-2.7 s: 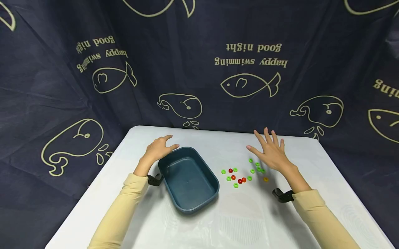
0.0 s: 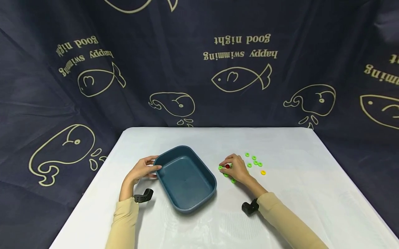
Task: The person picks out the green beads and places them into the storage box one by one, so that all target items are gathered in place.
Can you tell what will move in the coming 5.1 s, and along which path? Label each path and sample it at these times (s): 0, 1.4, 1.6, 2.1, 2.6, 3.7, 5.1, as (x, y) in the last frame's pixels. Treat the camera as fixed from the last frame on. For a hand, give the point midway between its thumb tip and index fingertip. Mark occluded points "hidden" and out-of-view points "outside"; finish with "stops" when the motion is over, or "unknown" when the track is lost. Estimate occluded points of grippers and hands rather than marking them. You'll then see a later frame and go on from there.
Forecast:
green ring bead: (221, 167) (168, 166) (168, 167) stops
green ring bead: (231, 165) (231, 165) (231, 165) (231, 165) (231, 165) (231, 165) (224, 148)
right hand: (221, 169) (167, 167) (167, 168) (170, 168) (175, 156) (229, 158) (224, 150)

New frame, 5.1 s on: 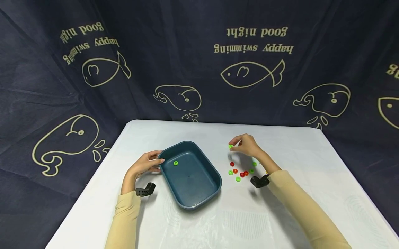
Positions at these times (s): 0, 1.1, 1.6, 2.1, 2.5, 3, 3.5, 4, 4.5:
green ring bead: (231, 146) (179, 148) (180, 157) (183, 161) stops
right hand: (231, 148) (179, 151) (179, 159) (181, 162) (180, 161) (181, 154) (192, 143) (213, 139) (236, 143)

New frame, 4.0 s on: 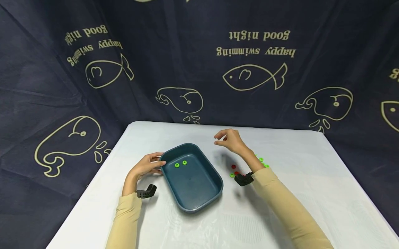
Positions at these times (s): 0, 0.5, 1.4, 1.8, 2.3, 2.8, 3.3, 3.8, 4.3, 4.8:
green ring bead: hidden hidden (254, 156) (254, 155) (249, 148) (237, 141) (220, 137) (199, 138) (181, 150) (179, 159)
right hand: (215, 141) (237, 145) (255, 156) (255, 157) (249, 150) (237, 142) (219, 138) (198, 139) (180, 151) (178, 160)

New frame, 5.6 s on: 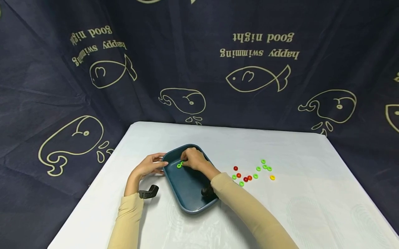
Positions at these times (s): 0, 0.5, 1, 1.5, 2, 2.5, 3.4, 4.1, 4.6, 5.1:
right hand: (181, 162) (182, 155) (189, 149) (205, 144) (217, 141) (230, 141) (254, 150) (263, 159) stops

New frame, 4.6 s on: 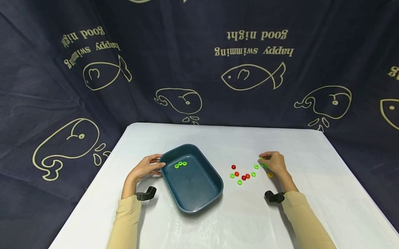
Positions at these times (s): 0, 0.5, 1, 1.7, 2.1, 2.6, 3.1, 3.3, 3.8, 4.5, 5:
green ring bead: (260, 160) (261, 160) (259, 153) (249, 146) (243, 144) (231, 139) (220, 135) (215, 135) (202, 137) (185, 145) (182, 153)
right hand: (261, 159) (262, 159) (260, 154) (250, 147) (244, 145) (231, 139) (219, 136) (214, 136) (201, 138) (184, 147) (180, 155)

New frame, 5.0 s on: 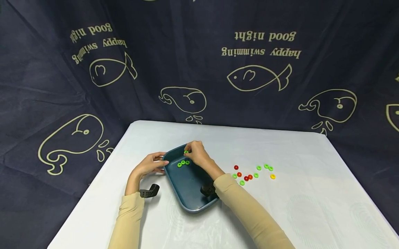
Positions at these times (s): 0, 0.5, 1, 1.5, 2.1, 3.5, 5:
right hand: (184, 153) (186, 157) (187, 158) (187, 156) (190, 150) (207, 139) (244, 149)

